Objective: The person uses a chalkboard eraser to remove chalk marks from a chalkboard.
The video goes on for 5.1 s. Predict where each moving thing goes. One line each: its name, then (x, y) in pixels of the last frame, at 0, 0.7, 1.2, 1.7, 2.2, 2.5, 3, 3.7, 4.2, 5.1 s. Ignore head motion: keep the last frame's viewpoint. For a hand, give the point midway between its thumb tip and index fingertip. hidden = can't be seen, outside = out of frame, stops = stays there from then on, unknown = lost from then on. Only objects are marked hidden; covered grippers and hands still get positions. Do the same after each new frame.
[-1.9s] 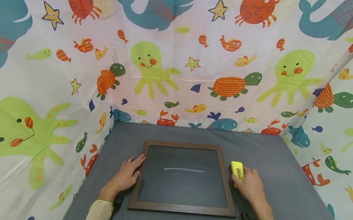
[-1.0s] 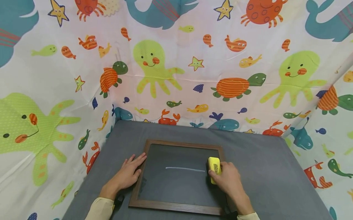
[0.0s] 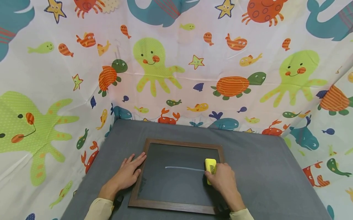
yellow chalkboard eraser: (211, 170) (207, 168) (199, 168) (190, 166) (181, 165) (175, 165) (169, 165) (164, 164) stops
right hand: (212, 171) (208, 170) (199, 169) (190, 167) (181, 166) (175, 166) (169, 165) (164, 163) stops

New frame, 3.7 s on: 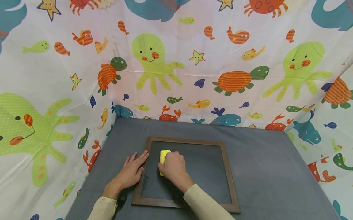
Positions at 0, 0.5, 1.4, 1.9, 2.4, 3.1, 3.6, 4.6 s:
yellow chalkboard eraser: (165, 163) (163, 162) (163, 163) (164, 163) (165, 163) (168, 163) (172, 162) (182, 162)
right hand: (165, 162) (164, 162) (163, 161) (164, 161) (165, 161) (168, 161) (173, 161) (182, 161)

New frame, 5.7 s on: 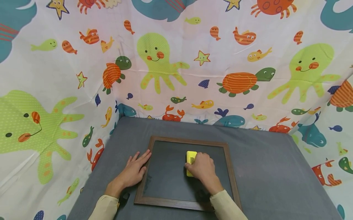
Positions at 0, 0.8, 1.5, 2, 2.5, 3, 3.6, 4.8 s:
yellow chalkboard eraser: (192, 164) (200, 164) (207, 165) (210, 166) (215, 166) stops
right hand: (192, 162) (200, 163) (208, 164) (211, 164) (217, 165) stops

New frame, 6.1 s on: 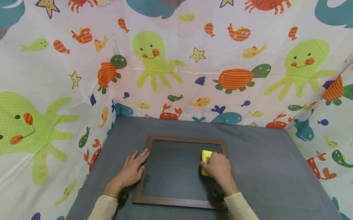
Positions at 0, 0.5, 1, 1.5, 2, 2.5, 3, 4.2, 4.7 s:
yellow chalkboard eraser: (207, 163) (204, 163) (201, 161) (196, 161) (190, 162) (187, 161) (182, 160) (173, 160) (166, 159)
right hand: (208, 161) (205, 161) (202, 160) (197, 159) (191, 161) (187, 160) (181, 159) (172, 158) (166, 158)

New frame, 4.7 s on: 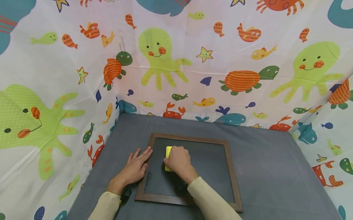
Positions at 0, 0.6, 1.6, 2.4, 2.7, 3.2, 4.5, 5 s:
yellow chalkboard eraser: (170, 159) (166, 158) (168, 159) (176, 160) (180, 160) (186, 160) (201, 161) (205, 161)
right hand: (170, 157) (166, 157) (168, 157) (176, 159) (180, 159) (186, 159) (201, 160) (206, 160)

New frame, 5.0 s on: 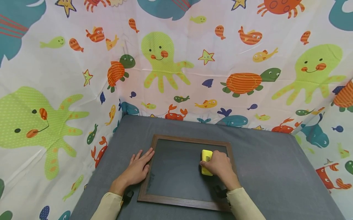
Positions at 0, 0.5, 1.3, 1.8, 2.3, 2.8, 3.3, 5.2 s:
yellow chalkboard eraser: (207, 163) (211, 164) (216, 165) (218, 164) (217, 164) (217, 164) (215, 164) (204, 163)
right hand: (208, 161) (211, 163) (216, 164) (218, 163) (218, 163) (217, 163) (216, 163) (204, 162)

